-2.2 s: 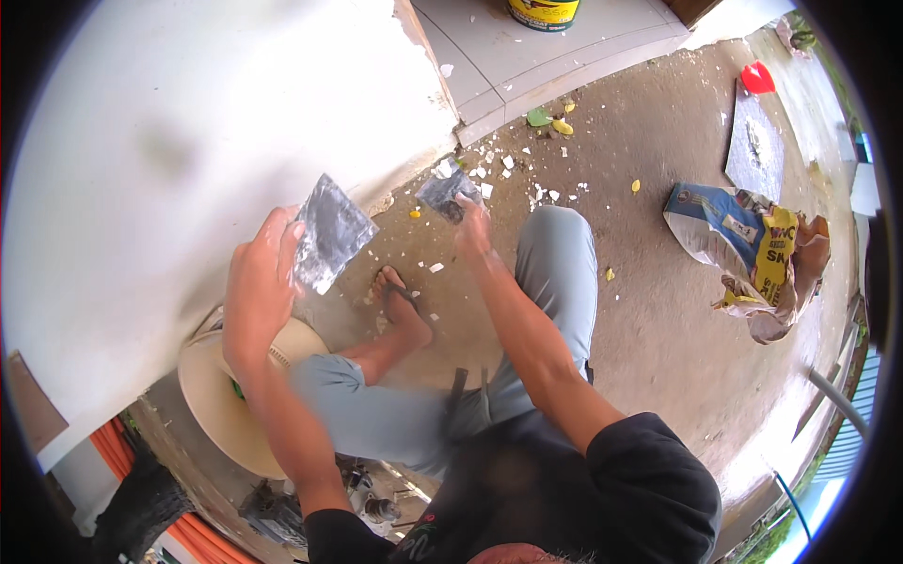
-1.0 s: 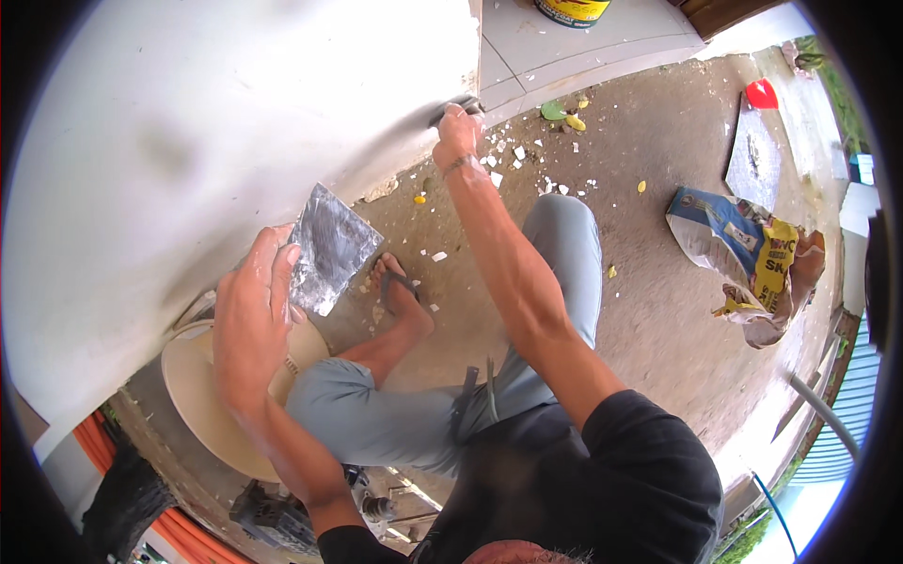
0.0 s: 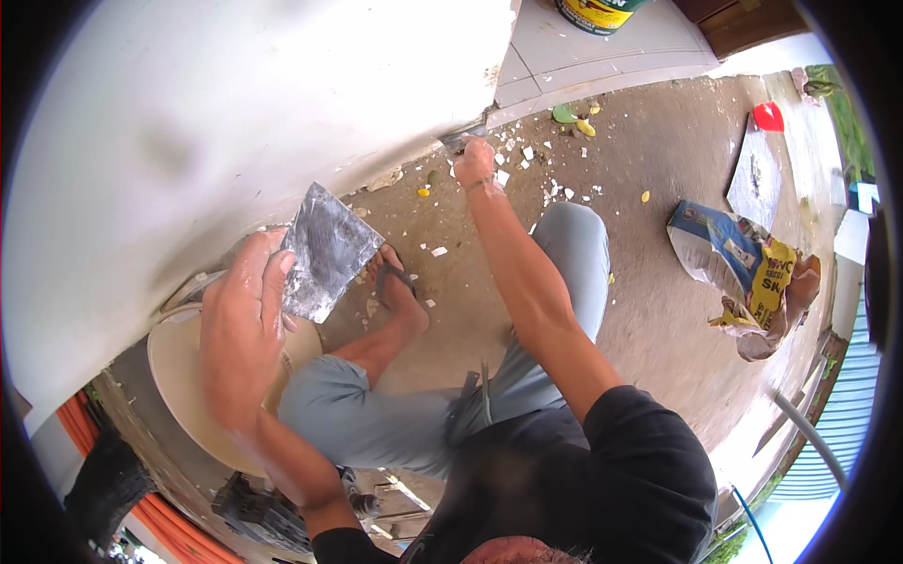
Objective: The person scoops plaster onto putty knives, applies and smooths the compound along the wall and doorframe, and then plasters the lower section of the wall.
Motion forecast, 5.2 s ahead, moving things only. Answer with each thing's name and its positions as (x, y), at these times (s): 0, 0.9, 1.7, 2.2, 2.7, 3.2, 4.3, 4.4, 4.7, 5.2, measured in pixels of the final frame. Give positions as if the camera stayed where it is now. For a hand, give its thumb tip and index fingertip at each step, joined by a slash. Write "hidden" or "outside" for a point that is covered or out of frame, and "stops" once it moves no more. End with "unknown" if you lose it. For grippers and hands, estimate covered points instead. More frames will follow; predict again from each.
wide metal putty blade: (326, 251) (308, 242) (308, 235) (309, 236) (294, 242) (288, 305) (300, 306) (295, 305) (308, 310) (316, 305)
narrower metal putty blade: (461, 140) (455, 159) (483, 122) (465, 134) (491, 150) (480, 107) (427, 163) (441, 157) (451, 119) (474, 109)
left hand: (283, 254)/(287, 242) (269, 246)/(266, 235) (261, 239)/(267, 230) (274, 230)/(270, 222) (248, 242)/(255, 234) (241, 314)/(250, 306) (244, 326)/(250, 316) (239, 328)/(245, 317) (262, 324)/(266, 309) (255, 321)/(259, 309)
right hand: (465, 131)/(459, 132) (463, 164)/(458, 157) (496, 138)/(492, 130) (470, 141)/(470, 136) (488, 165)/(486, 154) (459, 139)/(475, 113) (410, 187)/(428, 148) (420, 180)/(442, 145) (432, 145)/(457, 114) (442, 137)/(472, 110)

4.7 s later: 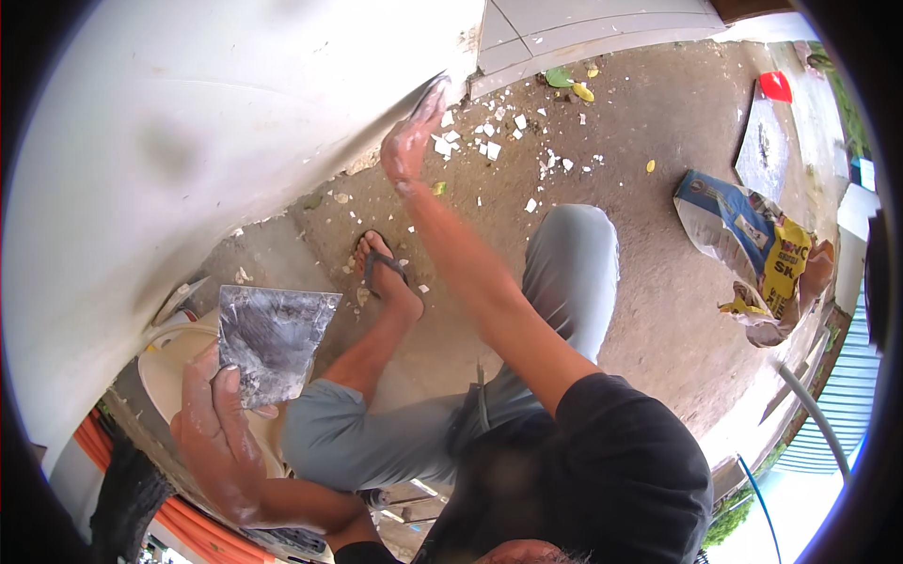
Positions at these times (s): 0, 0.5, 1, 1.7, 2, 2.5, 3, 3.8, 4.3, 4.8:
wide metal putty blade: (272, 340) (280, 333) (265, 293) (219, 279) (232, 274) (231, 275) (236, 267) (234, 303) (237, 324) (241, 331)
narrower metal putty blade: (429, 92) (454, 79) (458, 123) (473, 58) (472, 119) (445, 86) (439, 111) (381, 127) (439, 85) (460, 74)
left hand: (224, 365)/(230, 342) (217, 363)/(223, 343) (204, 330)/(215, 311) (179, 314)/(179, 289) (188, 301)/(185, 278) (192, 303)/(186, 282) (195, 288)/(194, 266) (187, 326)/(198, 307) (190, 358)/(197, 336) (191, 360)/(199, 334)
right hand: (410, 122)/(435, 87) (421, 113)/(452, 81) (452, 130)/(446, 120) (483, 78)/(472, 55) (482, 119)/(477, 101) (457, 96)/(451, 77) (448, 114)/(445, 97) (382, 156)/(389, 116) (412, 109)/(439, 84) (434, 115)/(460, 79)

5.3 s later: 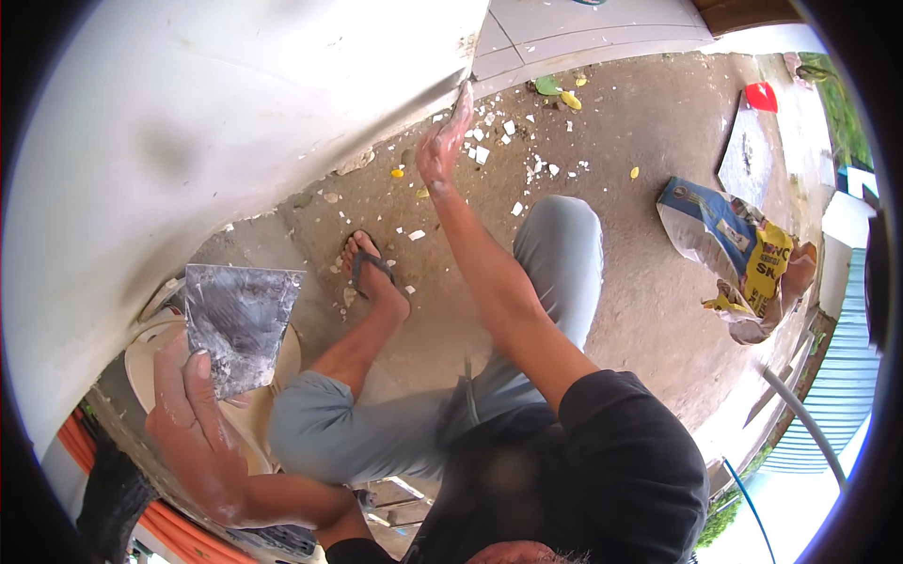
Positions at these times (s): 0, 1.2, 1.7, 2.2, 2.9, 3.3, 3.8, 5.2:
wide metal putty blade: (237, 324) (256, 248) (356, 210) (392, 186) (381, 262) (282, 273) (264, 250) (56, 271)
narrower metal putty blade: (463, 86) (471, 61) (490, 219) (539, 156) (437, 183) (442, 171) (431, 170) (295, 135)
left hand: (188, 353)/(188, 327) (213, 268)/(215, 255) (309, 202)/(318, 174) (333, 186)/(333, 154) (356, 248)/(344, 228) (241, 270)/(239, 257) (226, 258)/(223, 241) (83, 307)/(88, 294)
right hand: (439, 115)/(467, 86) (493, 74)/(484, 51) (529, 250)/(502, 264) (554, 188)/(545, 155) (471, 194)/(455, 177) (463, 181)/(453, 162) (454, 178)/(442, 161) (301, 169)/(303, 126)

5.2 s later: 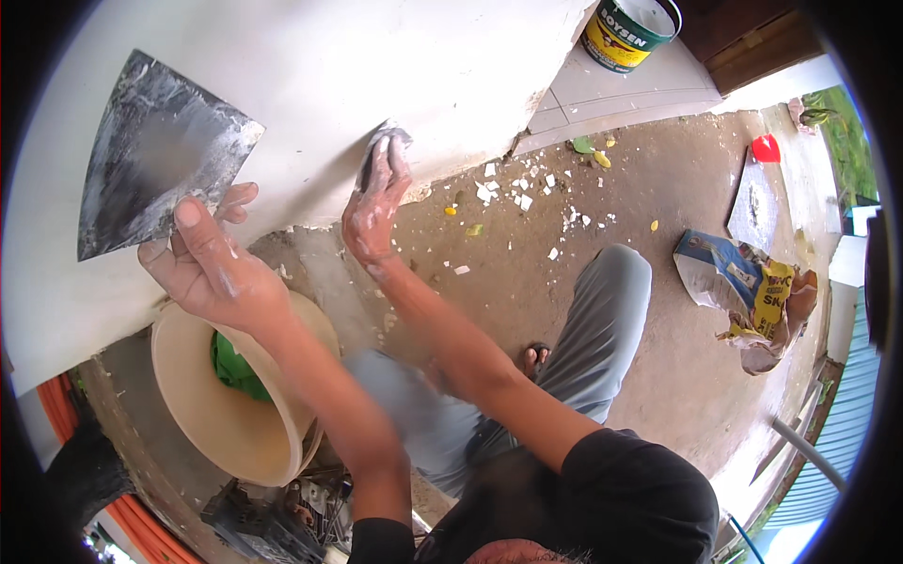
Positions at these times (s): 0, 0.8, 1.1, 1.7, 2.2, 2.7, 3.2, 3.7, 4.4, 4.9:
wide metal putty blade: (162, 155) (197, 133) (289, 115) (252, 107) (256, 107) (247, 113) (240, 117) (233, 123) (224, 120) (213, 127)
narrower metal putty blade: (384, 148) (416, 133) (433, 176) (436, 99) outside (401, 91) (437, 131) (507, 87) (478, 73) (416, 60)
left hand: (186, 197)/(179, 201) (213, 192)/(201, 204) (262, 166)/(251, 158) (220, 140)/(217, 133) (217, 145)/(215, 138) (204, 148)/(214, 133) (200, 154)/(205, 136) (195, 156)/(201, 142) (186, 157)/(193, 137) (181, 162)/(192, 146)
right hand: (382, 180)/(395, 142) (399, 167)/(422, 127) (432, 184)/(434, 166) (452, 89)/(443, 72) outside (362, 133)/(407, 86) (449, 133)/(441, 128) (483, 118)/(480, 97) (440, 112)/(464, 65) (443, 85)/(420, 18)

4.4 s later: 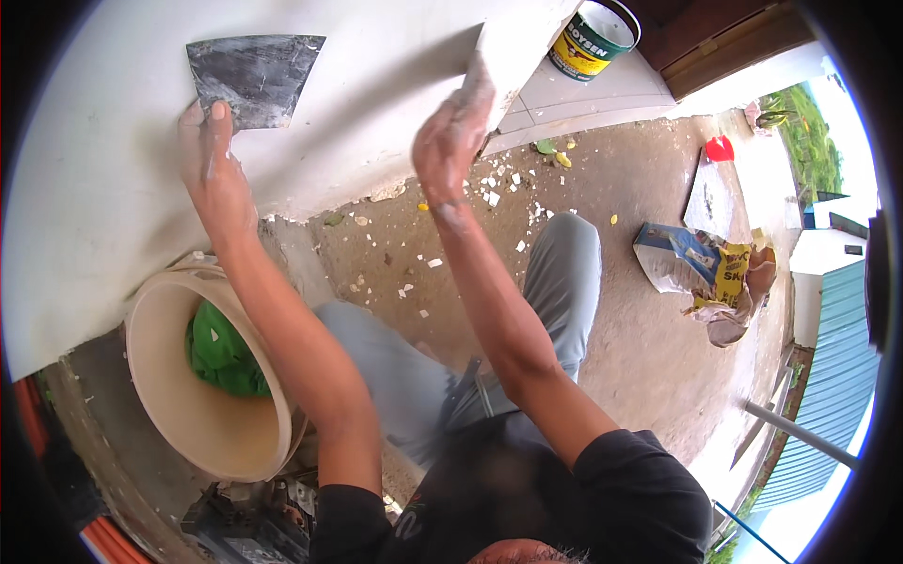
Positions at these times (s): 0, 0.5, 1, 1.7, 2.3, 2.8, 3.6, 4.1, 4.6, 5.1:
wide metal putty blade: (255, 80) (244, 84) (274, 78) (322, 62) (414, 312) hidden hidden (810, 245) (771, 301) (770, 298)
narrower metal putty blade: (477, 68) (438, 48) (442, 148) (461, 138) hidden hidden (848, 327) (781, 277) (724, 228) (709, 229)
left hand: (218, 104)/(217, 95) (211, 108)/(215, 103) (229, 103)/(233, 95) (256, 99)/(261, 92) (387, 341)/(381, 329) unknown
right hand: (442, 98)/(465, 61) (453, 72)/(449, 15) (449, 164)/(440, 129) (452, 144)/(449, 127) unknown

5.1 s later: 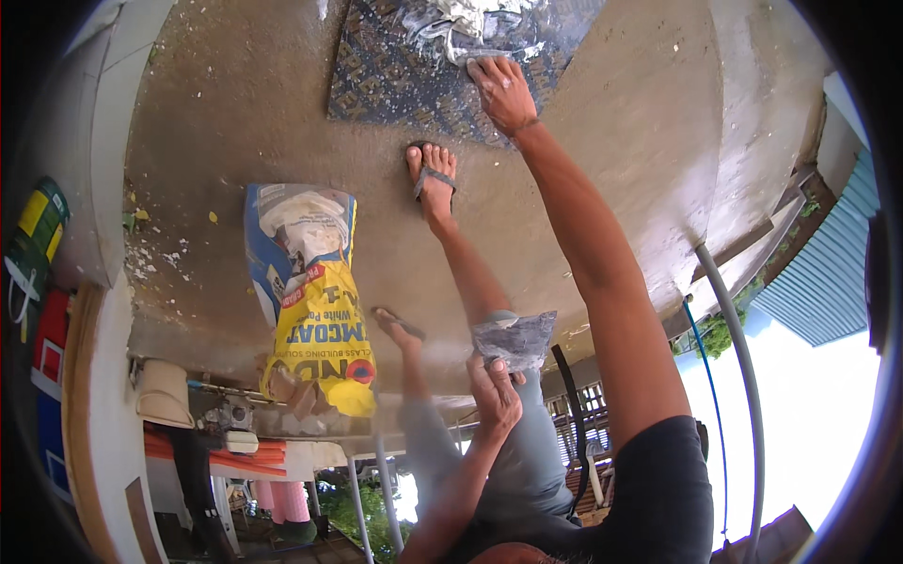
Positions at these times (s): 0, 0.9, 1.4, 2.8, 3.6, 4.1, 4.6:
wide metal putty blade: (512, 341) (501, 332) outside (171, 442) (130, 381) (140, 380) (141, 387)
narrower metal putty blade: (483, 58) (698, 440) outside (179, 466) (147, 289) (141, 264) (128, 294)
left hand: (495, 358)/(493, 346) (447, 376)/(445, 306) outside (175, 448)/(174, 437) (131, 395)/(124, 388) (137, 395)/(131, 389) (141, 398)/(133, 401)
right hand: (486, 83)/(473, 63) (719, 442)/(716, 456) outside (180, 472)/(172, 465) (148, 291)/(144, 282) (143, 265)/(141, 259) (130, 295)/(131, 292)

